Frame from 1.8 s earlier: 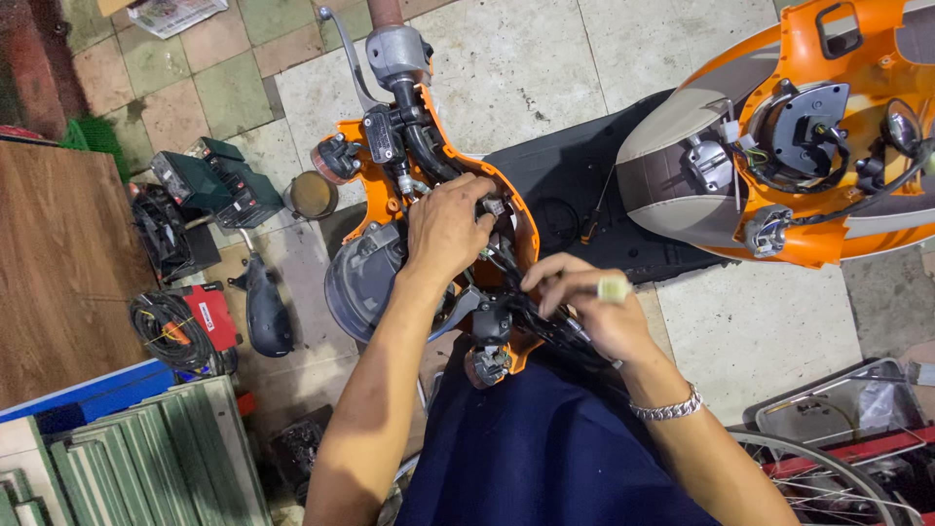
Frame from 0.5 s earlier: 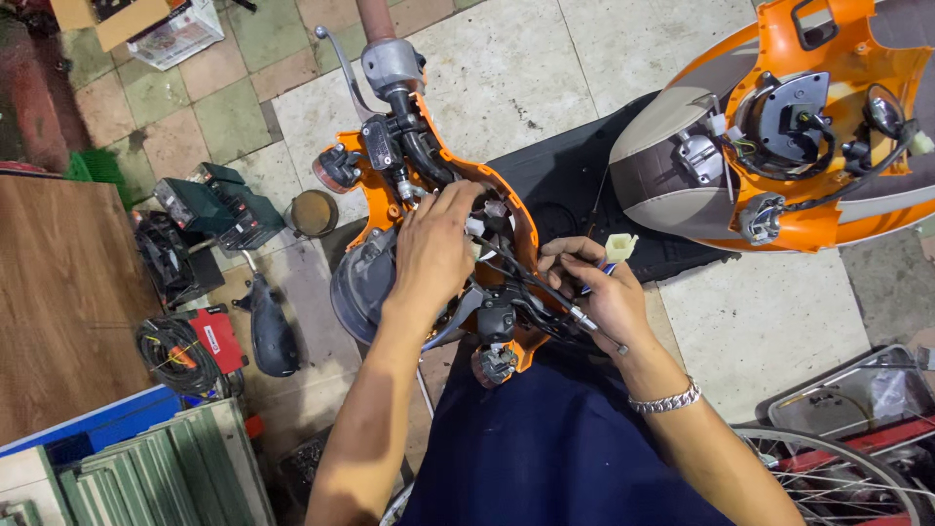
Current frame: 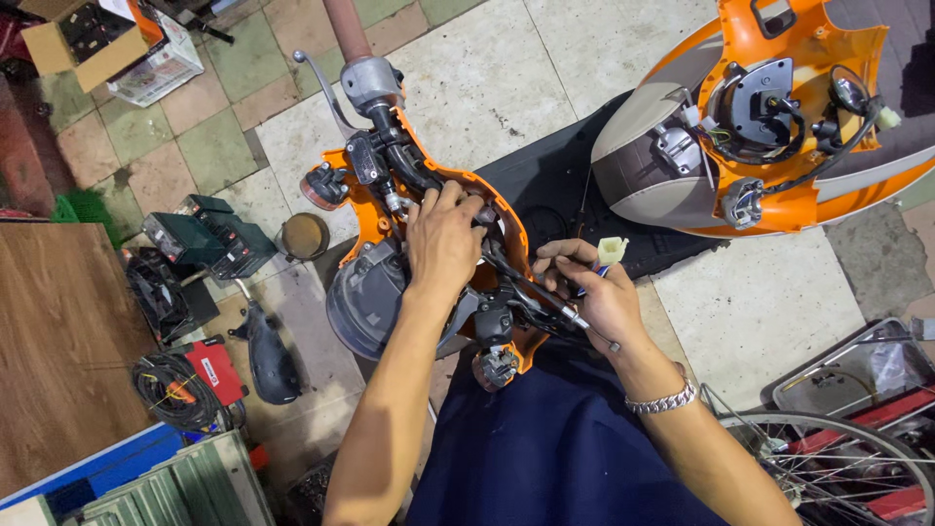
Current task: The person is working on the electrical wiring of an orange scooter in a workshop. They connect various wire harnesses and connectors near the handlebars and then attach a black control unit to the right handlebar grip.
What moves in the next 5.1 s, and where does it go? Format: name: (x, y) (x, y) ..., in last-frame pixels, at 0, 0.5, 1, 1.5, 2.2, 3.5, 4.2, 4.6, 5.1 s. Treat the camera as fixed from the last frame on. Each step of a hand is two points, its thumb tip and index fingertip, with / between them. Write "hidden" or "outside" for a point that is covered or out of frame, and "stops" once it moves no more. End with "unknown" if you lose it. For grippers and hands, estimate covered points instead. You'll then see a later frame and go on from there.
black wire harness with cream connector: (611, 253) (548, 234) (620, 229) (622, 275) (548, 349) (636, 229) (510, 314) stops
scooter handlebar assembly with headlight: (431, 251) (431, 251) (431, 251) (431, 251) (408, 255) (443, 267) (434, 265) (438, 266) (435, 259)
left hand: (483, 232)/(480, 204) (491, 231)/(486, 203) (484, 233)/(484, 200) (441, 243)/(430, 219) (558, 373)/(551, 327) (468, 260)/(461, 248) (455, 248)/(472, 227) (472, 265)/(471, 239) (437, 233)/(442, 221)
right hand: (560, 261)/(543, 255) (525, 236)/(508, 235) (580, 231)/(552, 233) (571, 261)/(552, 247) (546, 345)/(550, 283) (629, 260)/(619, 281) (510, 301)/(504, 282) (504, 302)/(498, 284) (511, 307)/(504, 291)

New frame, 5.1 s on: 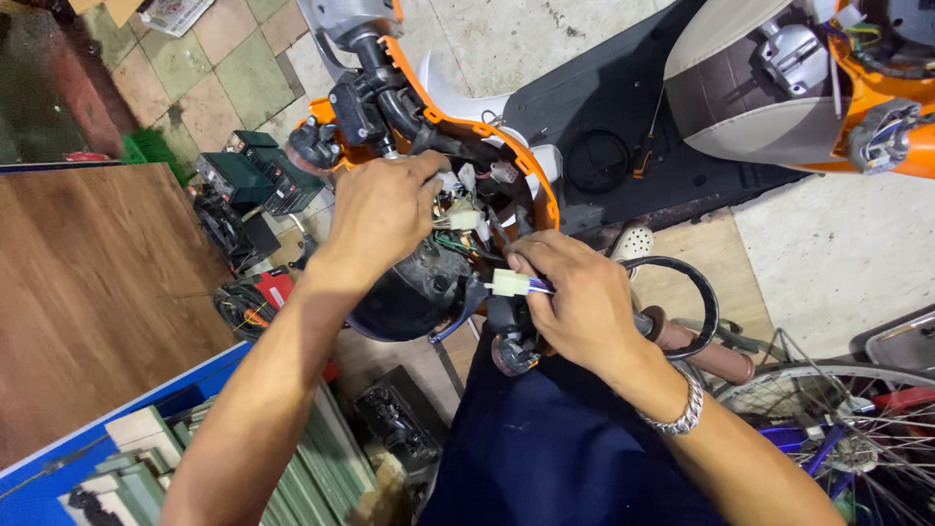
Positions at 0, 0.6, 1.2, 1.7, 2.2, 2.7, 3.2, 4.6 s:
black wire harness with cream connector: (514, 283) (518, 283) (528, 283) (546, 273) (504, 224) (532, 230) (538, 265) (501, 220)
scooter handlebar assembly with headlight: (438, 212) (440, 214) (445, 226) (449, 218) (449, 218) (449, 218) (449, 218) (457, 205)
left hand: (437, 183)/(442, 167) (451, 203)/(433, 197) (461, 207)/(459, 188) (456, 216)/(455, 181) (456, 217)/(455, 186) (454, 214)/(454, 185) (456, 216)/(454, 190) (421, 202)/(425, 153)
right hand: (522, 272)/(513, 253) (521, 264)/(516, 253) (524, 263)/(524, 253) (543, 291)/(525, 241) (502, 236)/(515, 220) (536, 243)/(526, 224) (537, 274)/(529, 250) (478, 213)/(488, 197)

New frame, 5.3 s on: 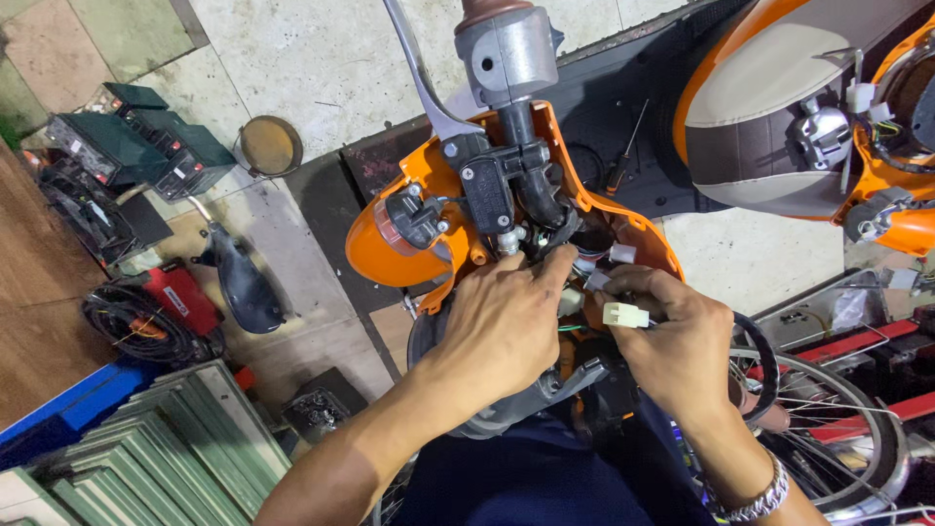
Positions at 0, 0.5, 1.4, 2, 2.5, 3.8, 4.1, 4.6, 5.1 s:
black wire harness with cream connector: (627, 316) (624, 316) (635, 319) (611, 305) (704, 335) (799, 346) stops
scooter handlebar assembly with headlight: (533, 278) (534, 279) (538, 275) (536, 263) (555, 287) (580, 276) stops
left hand: (536, 311)/(562, 246) (539, 315)/(561, 253) (562, 298)/(574, 256) (571, 309)/(578, 271) (613, 313)/(612, 272) (879, 181)/(898, 151) (880, 178)/(899, 151) (864, 179)/(879, 123) (666, 352)/(646, 319)
right hand: (606, 305)/(613, 284) (605, 306)/(615, 290) (613, 298)/(630, 242) (613, 297)/(617, 255) (676, 305)/(661, 285) (900, 190)/(914, 159) (907, 188)/(918, 158) (923, 179)/outside (730, 378)/(721, 338)

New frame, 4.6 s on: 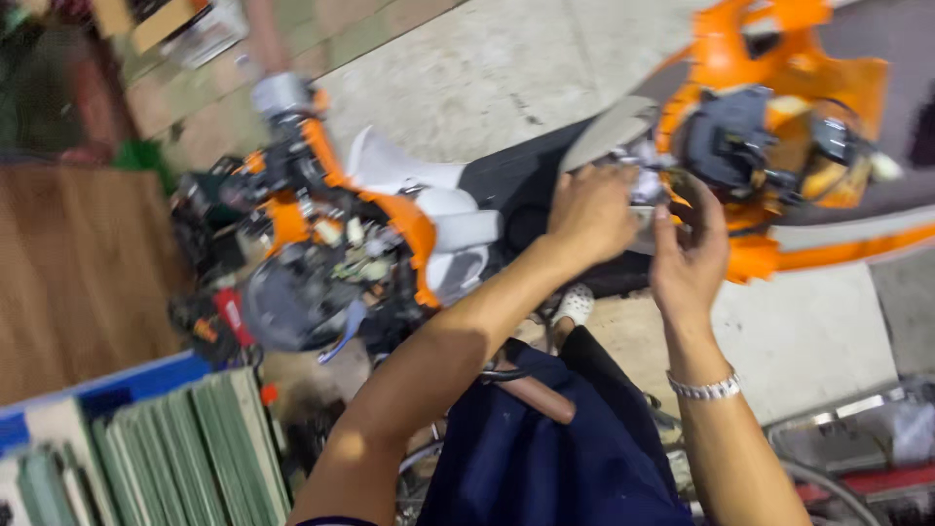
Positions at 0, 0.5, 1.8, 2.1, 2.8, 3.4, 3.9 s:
left hand: (631, 213)/(631, 167) (373, 316)/(360, 291) (399, 262)/(397, 238) (400, 264)/(397, 241) (400, 264)/(396, 240) (389, 276)/(385, 256) (391, 274)/(381, 255)
right hand: (657, 210)/(680, 179) (409, 339)/(412, 311) (415, 340)/(413, 320) stops

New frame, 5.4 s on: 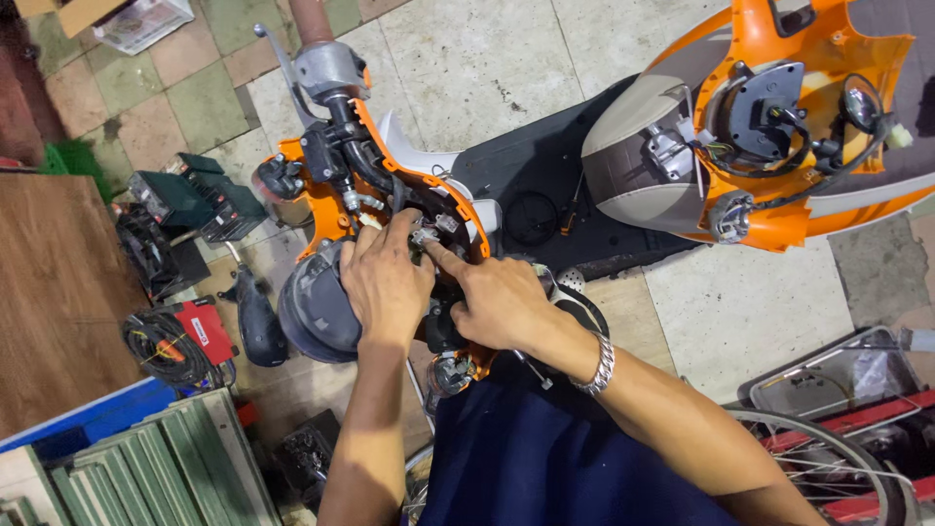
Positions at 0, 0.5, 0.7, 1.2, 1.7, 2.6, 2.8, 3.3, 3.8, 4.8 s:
black speedometer cable with cream plug: (865, 155) (865, 155) (862, 174) (897, 185) (814, 237) (756, 235) (708, 246) (609, 250) (545, 278) (862, 129)
left hand: (425, 252)/(416, 215) (555, 257)/(552, 233) (673, 249)/(672, 223) (779, 255)/(765, 214) (763, 255)/(744, 223) (730, 252)/(706, 223) (685, 256)/(672, 225) (615, 313)/(577, 271) (462, 269)/(435, 240) (791, 285)/(751, 222)
right hand: (462, 311)/(433, 233) (820, 220)/(817, 209) (855, 194)/(908, 160) (887, 194)/(929, 165) (848, 258)/(873, 217) (762, 253)/(787, 222) (710, 262)/(736, 233) (597, 263)/(608, 239) (538, 295)/(548, 272) (860, 143)/(832, 128)

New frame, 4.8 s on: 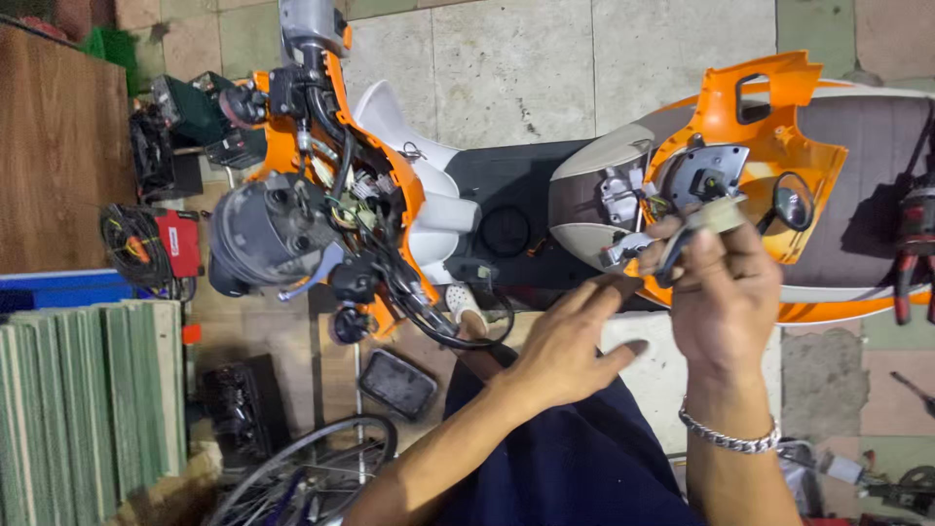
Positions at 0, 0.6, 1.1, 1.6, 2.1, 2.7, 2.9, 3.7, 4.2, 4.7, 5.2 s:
black wire harness with cream connector: (497, 330) (497, 330) (497, 330) (516, 335) (528, 194) (338, 288) (344, 300) (357, 342) (352, 335) (349, 293) (360, 338)
orange handlebar cover with speedometer and mirror: (730, 175) (690, 178) (721, 194) (733, 217) stops
black speedometer cable with cream plug: (709, 219) (778, 175) stops
left hand: (643, 347)/(629, 282) (690, 241)/(695, 227) (674, 270)/(679, 235) (524, 398)/(522, 371) (367, 333)/(377, 311) (307, 271)/(359, 278) (335, 319)/(353, 284) (339, 349)/(332, 322) (332, 347)/(329, 315) (333, 320)/(349, 270) (337, 348)/(330, 317)
right hand: (705, 231)/(692, 212) (841, 195)/(854, 181) (729, 227)/(761, 195) (532, 308)/(531, 291) (549, 312)/(560, 296) (397, 398)/(413, 385) (384, 364)/(398, 335) (390, 357)/(402, 335) (389, 358)/(400, 336) (400, 358)/(404, 339) (366, 363)/(382, 334)

